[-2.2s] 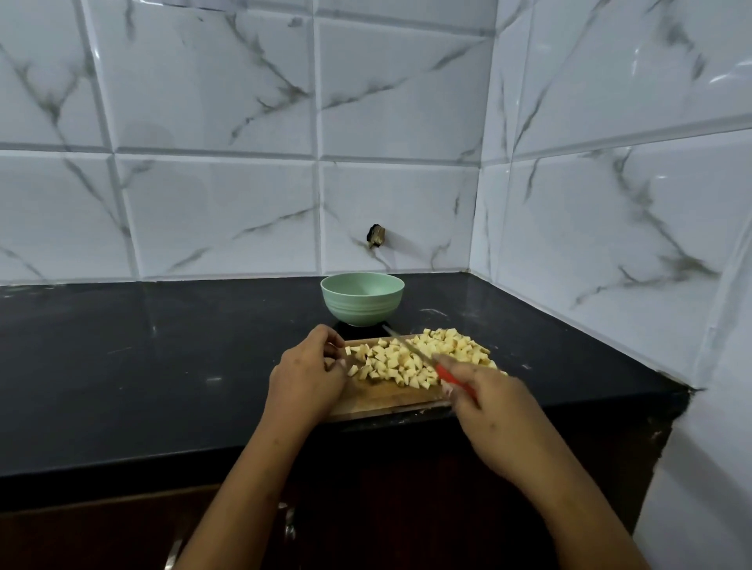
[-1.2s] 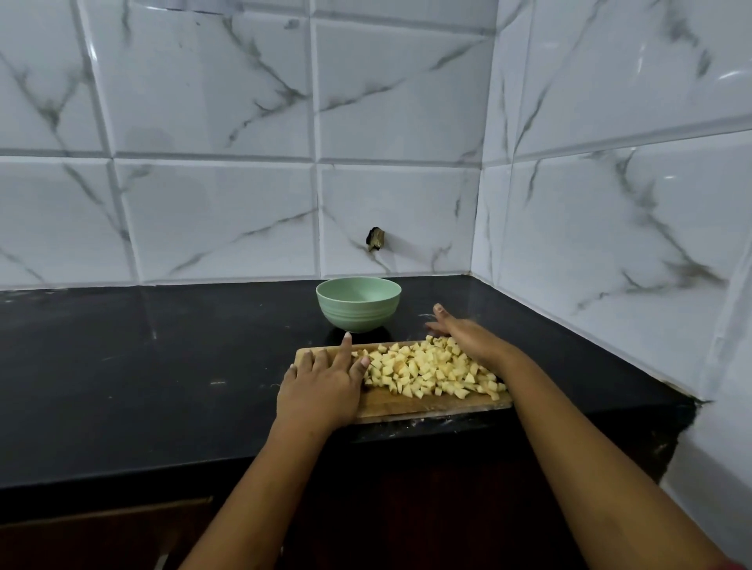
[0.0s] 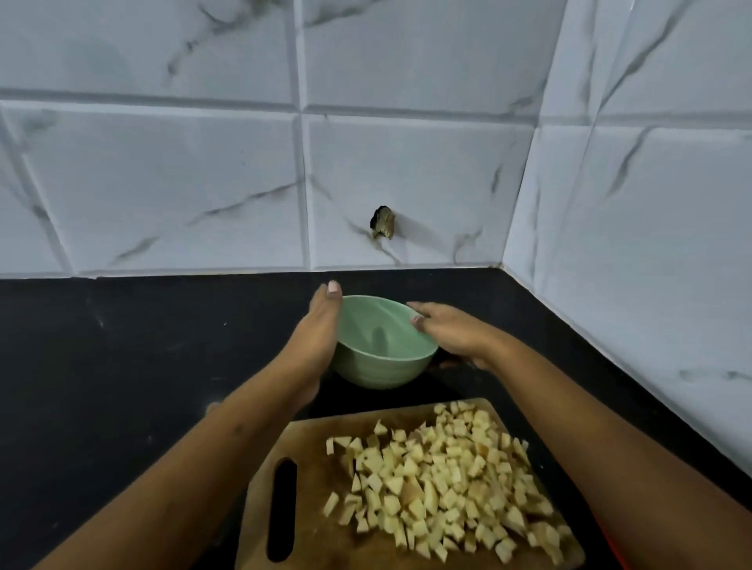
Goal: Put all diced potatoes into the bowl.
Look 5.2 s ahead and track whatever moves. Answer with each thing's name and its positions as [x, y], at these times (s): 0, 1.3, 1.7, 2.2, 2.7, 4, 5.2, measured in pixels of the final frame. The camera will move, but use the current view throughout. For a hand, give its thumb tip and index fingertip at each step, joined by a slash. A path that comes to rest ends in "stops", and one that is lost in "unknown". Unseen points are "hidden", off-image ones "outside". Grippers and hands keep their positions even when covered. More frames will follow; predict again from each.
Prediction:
green bowl: [381, 342] [391, 304] stops
diced potatoes: [444, 482] [449, 504] [428, 508] [420, 476] [434, 470] [366, 399] [376, 275]
left hand: [333, 280]/[331, 286] [398, 383]/[369, 366] [378, 395]/[386, 380] [362, 377]/[396, 392] [373, 381]/[404, 387] [324, 365]/[373, 359] [323, 255]/[365, 269]
right hand: [414, 312]/[406, 299] [401, 408]/[393, 407] [390, 404]/[376, 402] [423, 407]/[408, 404] [474, 427]/[466, 410] [394, 363]/[362, 364] [399, 257]/[389, 287]

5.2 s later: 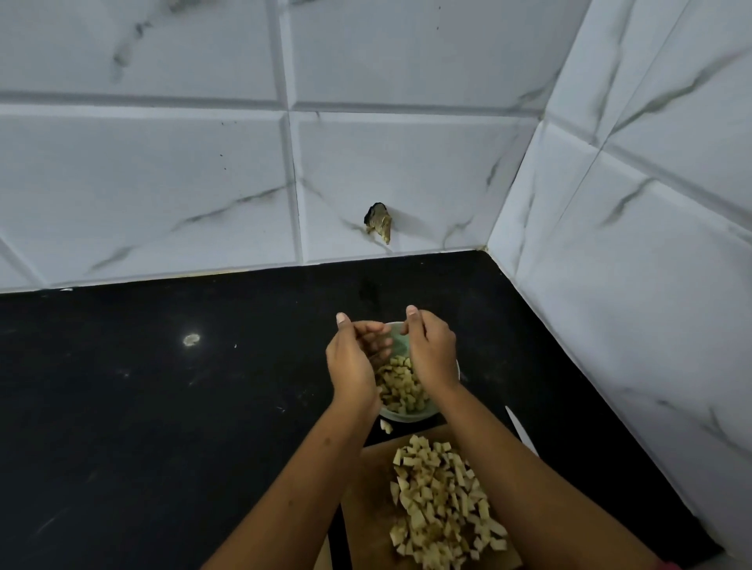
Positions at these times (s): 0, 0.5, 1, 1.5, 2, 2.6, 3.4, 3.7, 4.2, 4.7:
left hand: [342, 315]/[383, 328] [348, 307]/[389, 313] [303, 366]/[333, 368] [333, 400]/[353, 403] [337, 418]/[359, 421] [356, 426]/[378, 422] [417, 450]/[419, 421] [423, 445]/[422, 416] [431, 447]/[439, 430] [411, 425]/[430, 409]
right hand: [411, 306]/[402, 334] [403, 316]/[395, 317] [371, 403]/[360, 404] [388, 431]/[376, 418] [397, 444]/[386, 445] [389, 535]/[387, 495] [440, 457]/[427, 423] [425, 455]/[407, 442] [453, 477]/[442, 434] [437, 432]/[425, 435]

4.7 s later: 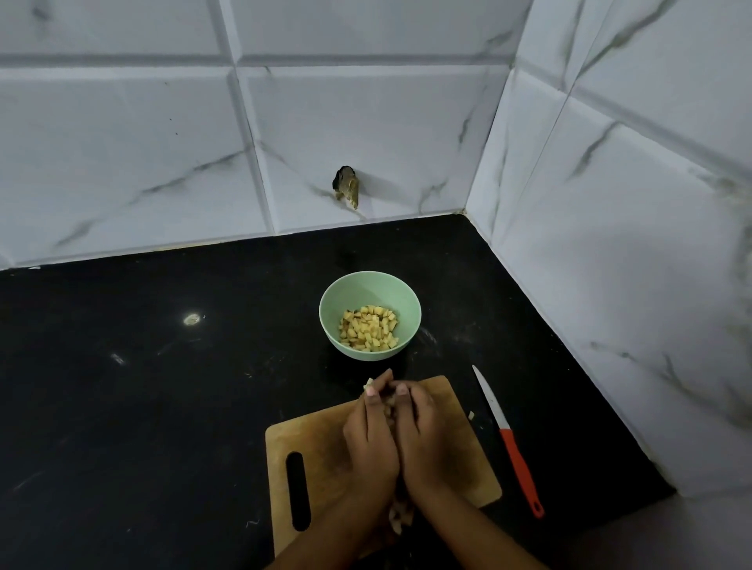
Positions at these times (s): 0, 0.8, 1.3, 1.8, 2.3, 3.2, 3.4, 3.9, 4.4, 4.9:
diced potatoes: [369, 328] [370, 302] [361, 326] stops
left hand: [368, 384]/[390, 369] [332, 265]/[371, 261] [309, 263]/[350, 273] [285, 344]/[314, 359] [293, 361]/[323, 378] [347, 373]/[355, 383] [368, 385]/[374, 354] [385, 395]/[394, 391] [374, 400]/[380, 395] [362, 423]/[381, 424]
right hand: [396, 390]/[382, 393] [381, 269]/[361, 273] [382, 246]/[368, 281] [371, 385]/[360, 372] [368, 378]/[361, 372] [390, 408]/[387, 405] [404, 399]/[397, 397] [433, 398]/[417, 383] [472, 410]/[469, 406] [420, 416]/[407, 415]

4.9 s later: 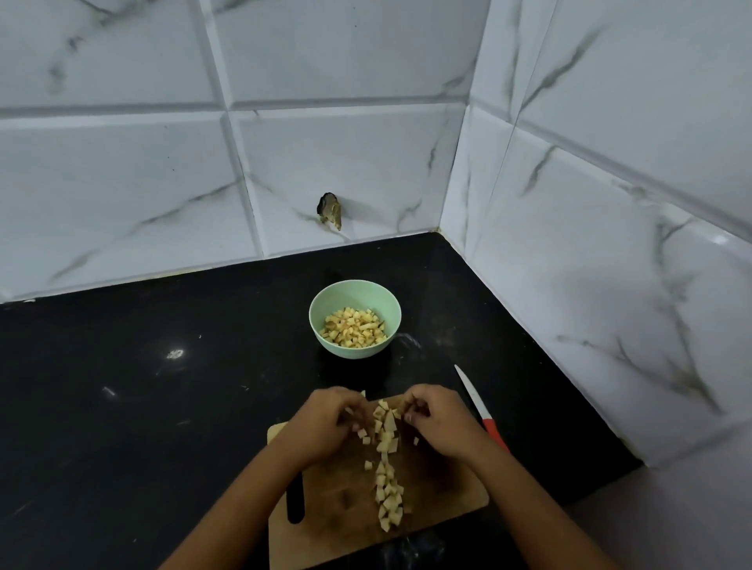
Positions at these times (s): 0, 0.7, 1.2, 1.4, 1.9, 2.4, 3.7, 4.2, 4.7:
green bowl: [355, 319] [355, 319] [355, 319] [355, 319] [355, 319] [355, 319] [353, 338] [356, 352] [359, 352]
left hand: [356, 421]/[373, 420] [358, 390]/[362, 386] [357, 394]/[355, 388] [356, 398]/[354, 396] [350, 437]/[363, 443] [340, 427]/[354, 432] [355, 373]/[347, 363] [353, 391]/[351, 383] [348, 428]/[358, 419]
right hand: [408, 411]/[396, 410] [348, 531]/[347, 439] [341, 454]/[352, 404] [351, 442]/[349, 415] [353, 443]/[342, 424] [348, 445]/[354, 428] [357, 291]/[357, 305] [347, 262]/[356, 305] [385, 317]/[380, 311]

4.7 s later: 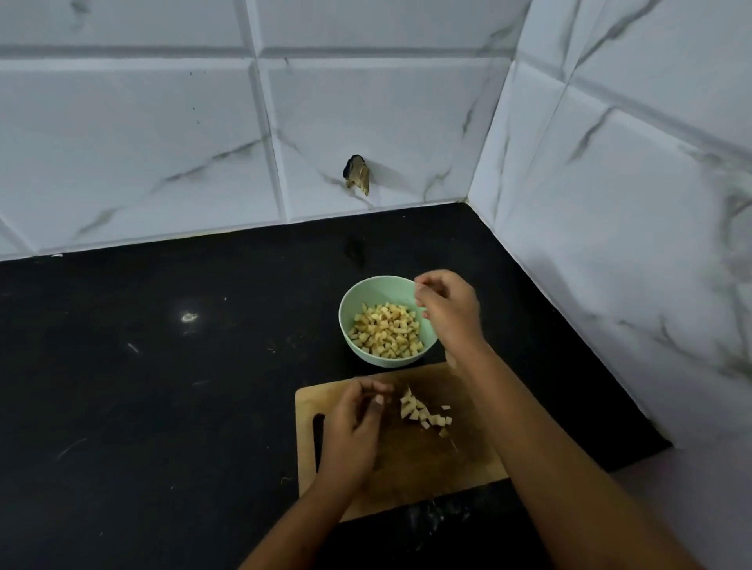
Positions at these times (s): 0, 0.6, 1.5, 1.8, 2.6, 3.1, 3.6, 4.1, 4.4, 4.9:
green bowl: [388, 321] [388, 321] [388, 321] [388, 321] [388, 321] [388, 321] [390, 321] [380, 331] [373, 342] [376, 353]
left hand: [378, 394]/[390, 386] [376, 375]/[387, 365] [379, 382]/[388, 374] [377, 383]/[385, 373] [368, 294]/[379, 286] [345, 334]/[349, 322] [395, 372]/[381, 347] [376, 381]/[364, 369] [368, 396]/[353, 384] [369, 409]/[354, 395]
right hand: [419, 285]/[414, 279] [382, 412]/[375, 379] [395, 396]/[402, 400] [397, 391]/[406, 401] [390, 266]/[388, 295] [409, 287]/[406, 318] [378, 415]/[377, 378] [435, 440]/[415, 437] [412, 471]/[401, 448] [410, 413]/[405, 406]

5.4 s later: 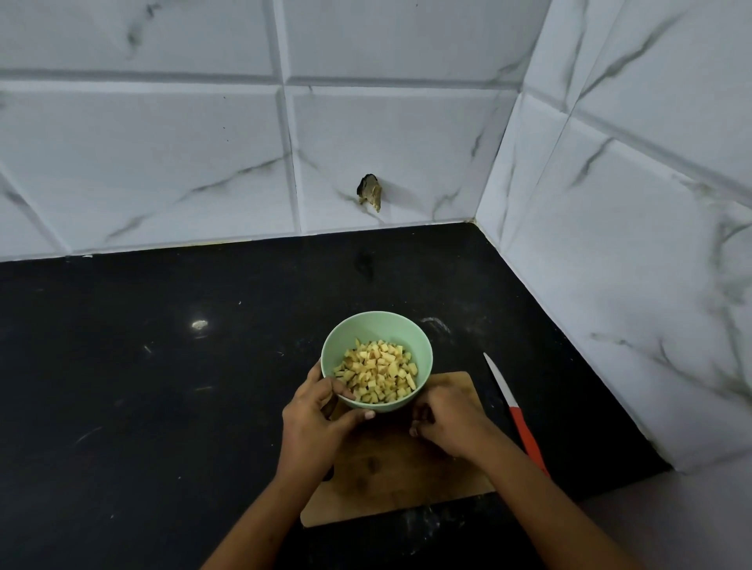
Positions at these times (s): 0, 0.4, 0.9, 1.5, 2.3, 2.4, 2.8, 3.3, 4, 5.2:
red-handled knife: [516, 411] [516, 411] [516, 411] [516, 411] [516, 411] [516, 411] [516, 411] [516, 411] [516, 411] [419, 330]
green bowl: [377, 360] [375, 360] [377, 364] [379, 364] [381, 366] [381, 367] [387, 378] [371, 374] [360, 328] [363, 327]
wooden cutting board: [401, 445] [401, 445] [401, 445] [401, 445] [401, 445] [401, 445] [401, 445] [398, 446] [376, 363] [374, 360]
left hand: [366, 416]/[351, 400] [365, 415]/[350, 400] [368, 419]/[353, 404] [369, 420]/[354, 405] [366, 419]/[353, 403] [366, 421]/[352, 405] [367, 433]/[354, 416] [354, 431]/[338, 414] [353, 373]/[337, 357] [358, 381]/[308, 321]
right hand: [409, 429]/[411, 423] [421, 428]/[417, 422] [396, 353]/[387, 349] [446, 428]/[423, 425] [437, 429]/[431, 431] [437, 429]/[432, 431] [424, 369]/[421, 363] [422, 505]/[416, 444] [396, 403]/[390, 360] [421, 349]/[428, 339]

